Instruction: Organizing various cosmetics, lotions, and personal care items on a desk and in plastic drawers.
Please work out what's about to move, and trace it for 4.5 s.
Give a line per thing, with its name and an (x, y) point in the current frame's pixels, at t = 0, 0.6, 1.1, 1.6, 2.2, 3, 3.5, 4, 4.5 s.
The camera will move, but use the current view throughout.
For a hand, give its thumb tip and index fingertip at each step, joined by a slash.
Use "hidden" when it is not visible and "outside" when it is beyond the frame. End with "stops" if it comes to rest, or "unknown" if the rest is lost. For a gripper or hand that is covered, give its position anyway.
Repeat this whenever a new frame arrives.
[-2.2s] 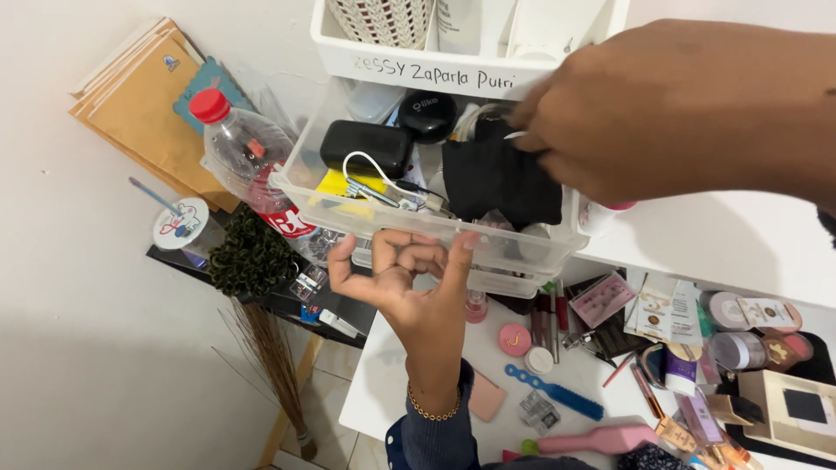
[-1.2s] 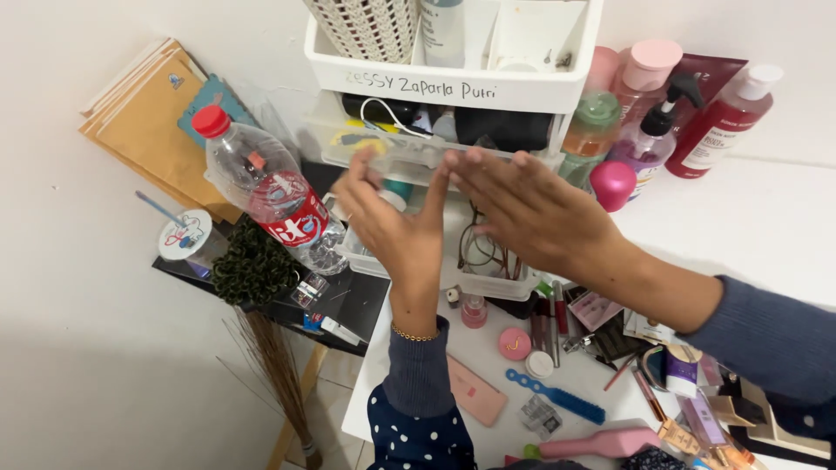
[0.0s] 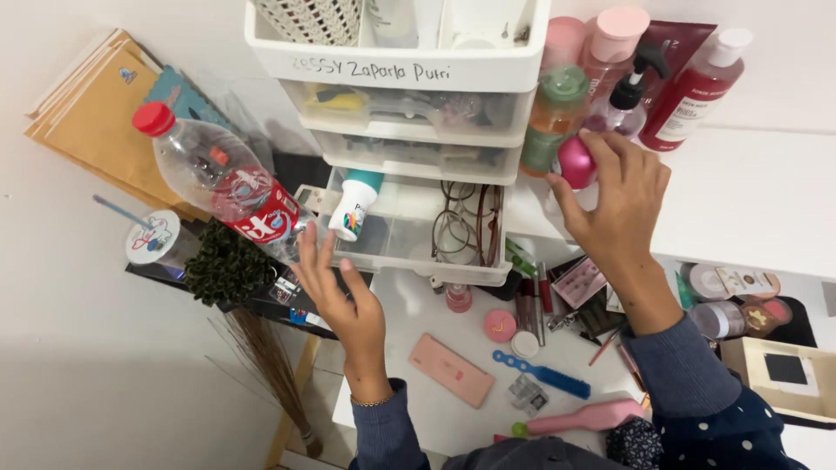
white roll-on deodorant with pink cap: (577, 167) (471, 241) (389, 210) (395, 191) stops
translucent plastic drawer with eyeglasses: (411, 228) (411, 228) (411, 228) (411, 228) (428, 220) (417, 188) stops
black rectangular case: (503, 289) (503, 289) (503, 289) (503, 289) (503, 289) (503, 289) (494, 266) (492, 259) (516, 272)
left hand: (348, 257)/(334, 227) (479, 315)/(401, 225) (396, 227)/(391, 200) (390, 240)/(387, 197) (460, 255)/(335, 233) (457, 221)/(398, 195) (494, 390)/(499, 366) (458, 370)/(460, 347) (472, 356)/(475, 333)
right hand: (544, 172)/(581, 129) (516, 215)/(518, 177) (410, 236)/(410, 191) (396, 203)/(389, 185) (509, 248)/(496, 189) (612, 369)/(605, 341) (511, 297)/(500, 276) (511, 277)/(508, 256) (539, 280)/(533, 270)

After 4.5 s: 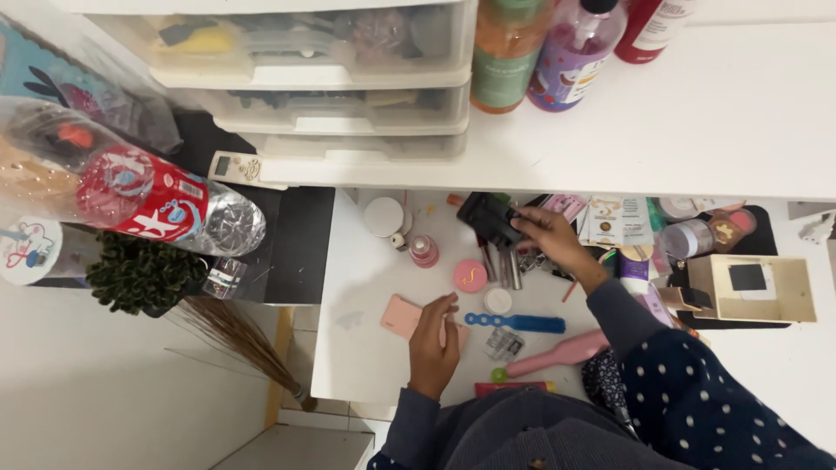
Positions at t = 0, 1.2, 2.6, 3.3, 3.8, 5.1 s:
translucent plastic drawer with eyeglasses: (353, 146) (372, 159) (364, 180) (368, 164) (373, 147) (373, 134)
black rectangular case: (492, 219) (507, 244) (406, 129) (410, 129) hidden hidden
left hand: (453, 320)/(453, 295) (381, 166)/(306, 163) (386, 236)/(305, 228) (388, 206)/(306, 197) (390, 144)/(308, 135) (501, 216)/(506, 198)
right hand: (518, 225)/(511, 214) (543, 259)/(526, 229) (416, 157)/(382, 114) (500, 153)/(505, 119) (471, 159)/(480, 72) (510, 199)/(508, 191)

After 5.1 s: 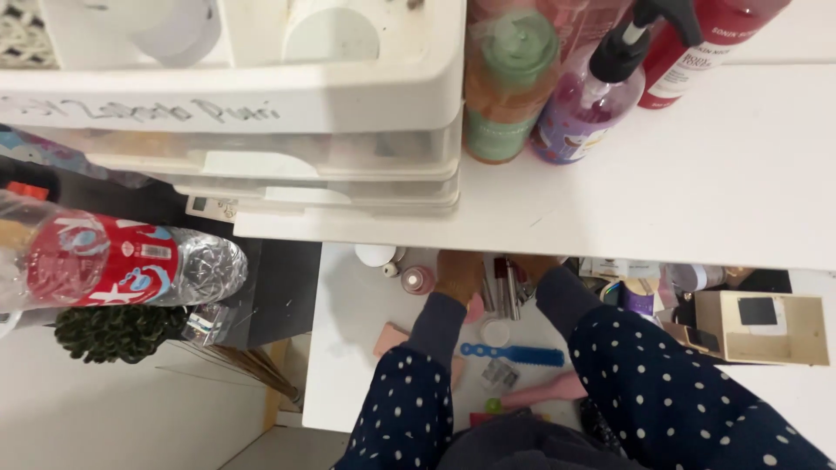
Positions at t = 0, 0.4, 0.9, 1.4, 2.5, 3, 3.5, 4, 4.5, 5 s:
translucent plastic drawer with eyeglasses: (333, 209) (333, 209) (333, 209) (333, 209) (333, 209) (333, 209) (347, 217) (327, 266) (332, 260) (344, 256)
bunch of small green and orange bottles with white caps: hidden hidden hidden hidden (463, 329) (376, 365) (303, 383) (201, 426) (288, 276) (311, 264)
left hand: (484, 268)/(490, 248) (496, 255)/(501, 239) (492, 261)/(495, 246) (482, 254)/(484, 241) (469, 345)/(456, 317) (390, 371)/(349, 336) (307, 385)/(268, 365) (216, 424)/(170, 395) (254, 295)/(282, 261) (287, 280)/(302, 260)
right hand: (495, 248)/(493, 238) (498, 247)/(500, 235) (488, 251)/(493, 239) (486, 251)/(495, 240) (477, 333)/(467, 311) (376, 346)/(364, 305) (336, 264)/(328, 237) (306, 379)/(303, 334) (304, 387)/(297, 331) (323, 364)/(310, 321)

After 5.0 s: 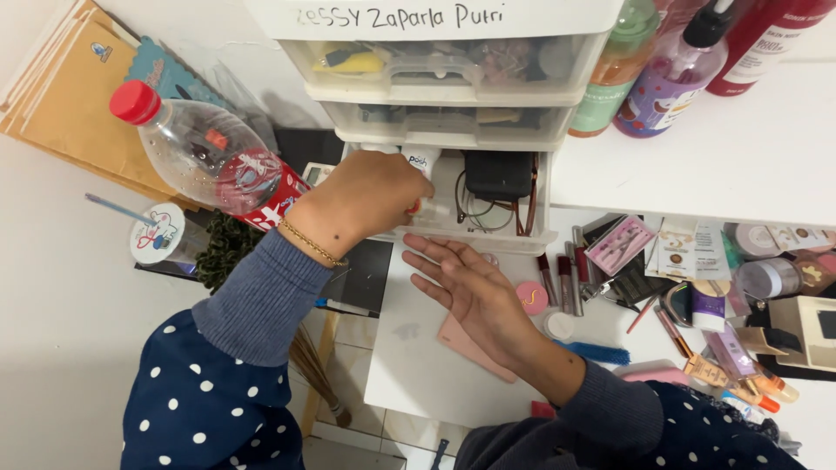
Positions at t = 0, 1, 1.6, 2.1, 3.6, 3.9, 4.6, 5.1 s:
translucent plastic drawer with eyeglasses: (447, 202) (444, 200) (445, 192) (444, 180) (417, 167) stops
bunch of small green and orange bottles with white caps: (421, 206) (408, 205) (394, 195) (383, 165) hidden hidden hidden hidden
lip gloss tube with maroon cap: (566, 282) (566, 282) (566, 282) (566, 282) (566, 282) (566, 282) (537, 278) (538, 267)
lip gloss tube with maroon cap: (547, 279) (547, 279) (547, 279) (547, 279) (547, 279) (547, 279) (528, 271) (532, 262)
left hand: (402, 217)/(415, 201) (386, 209)/(390, 193) (366, 206)/(383, 190) (369, 180)/(352, 178) (529, 338)/(522, 324) (573, 316)/(574, 301) (541, 285)/(511, 259) (539, 268)/(524, 254)
right hand: (452, 262)/(431, 239) (450, 258)/(431, 234) (457, 244)/(434, 224) (458, 184)/(428, 186) (678, 387)/(679, 385) (617, 321)/(616, 309) (603, 308)/(596, 307) (643, 352)/(636, 341)

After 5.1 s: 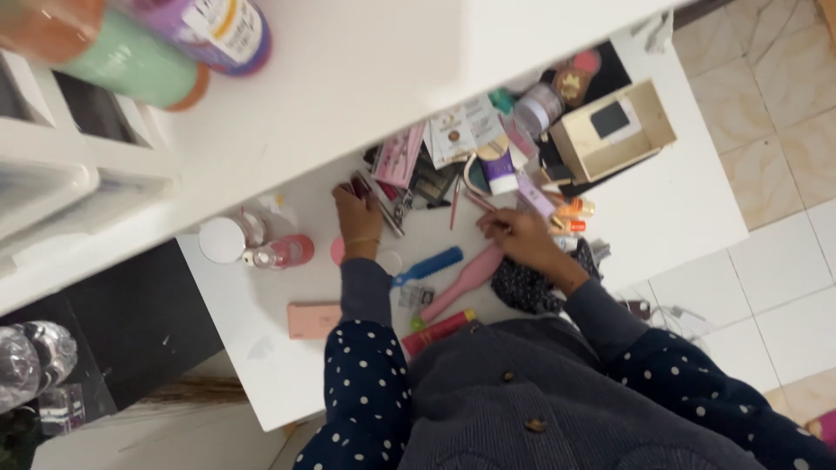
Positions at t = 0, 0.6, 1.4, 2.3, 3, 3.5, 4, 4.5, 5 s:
lip gloss tube with maroon cap: (366, 193) (349, 282) (358, 294) (375, 268) (377, 265) (417, 218) (511, 183) (505, 184) (511, 167)
lip gloss tube with maroon cap: (357, 192) (344, 284) (353, 299) (372, 272) (372, 270) (411, 222) (502, 187) (497, 188) (504, 158)
brown lip gloss tube with black cap: hidden hidden hidden hidden hidden (436, 154) outside outside outside
pink eyelash box: (398, 154) (398, 154) (336, 153) (309, 193) hidden hidden hidden hidden hidden
bunch of white sachets: (461, 131) (461, 131) (408, 128) (387, 140) (355, 158) stops
left hand: (369, 192)/(348, 185) (362, 259)/(357, 284) (371, 276)/(367, 298) (390, 252)/(381, 277) (386, 252)/(384, 261) (428, 215)/(424, 201) (519, 187)/(527, 169) (517, 185)/(518, 177) (523, 167)/(501, 111)
right hand: (492, 229)/(483, 221) (456, 244)/(449, 230) (373, 207)/(365, 167) (394, 165)/(384, 142) (437, 147)/(439, 131) (441, 161)/(439, 156) (709, 6)/outside outside outside

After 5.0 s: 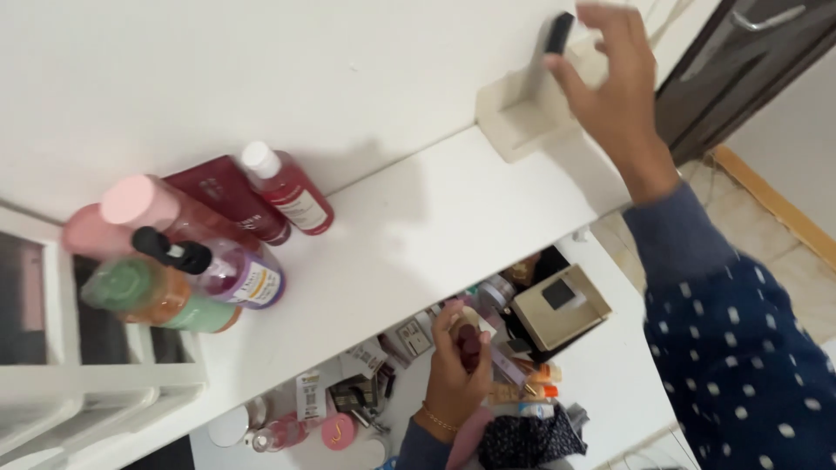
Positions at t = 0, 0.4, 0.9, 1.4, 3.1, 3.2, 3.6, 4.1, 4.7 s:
lip gloss tube with maroon cap: (472, 347) (497, 307) (535, 272) (624, 152) hidden hidden hidden hidden hidden
lip gloss tube with maroon cap: (465, 341) (484, 309) (433, 310) (436, 289) hidden hidden hidden hidden hidden
left hand: (486, 339)/(460, 301) (510, 318)/(453, 269) (435, 308)/(405, 253) (424, 282)/(411, 246) (553, 84)/(547, 66) (545, 97)/(532, 107) (421, 381)/(421, 369) (457, 454)/(454, 436) (418, 439)/(423, 416)
right hand: (545, 68)/(570, 25) (492, 329)/(491, 294) (583, 256)/(583, 234) (663, 150)/(684, 132) (611, 90)/(627, 78) (619, 149)/(630, 156) (518, 367)/(517, 366) (508, 428)/(512, 403) (459, 377)/(465, 373)

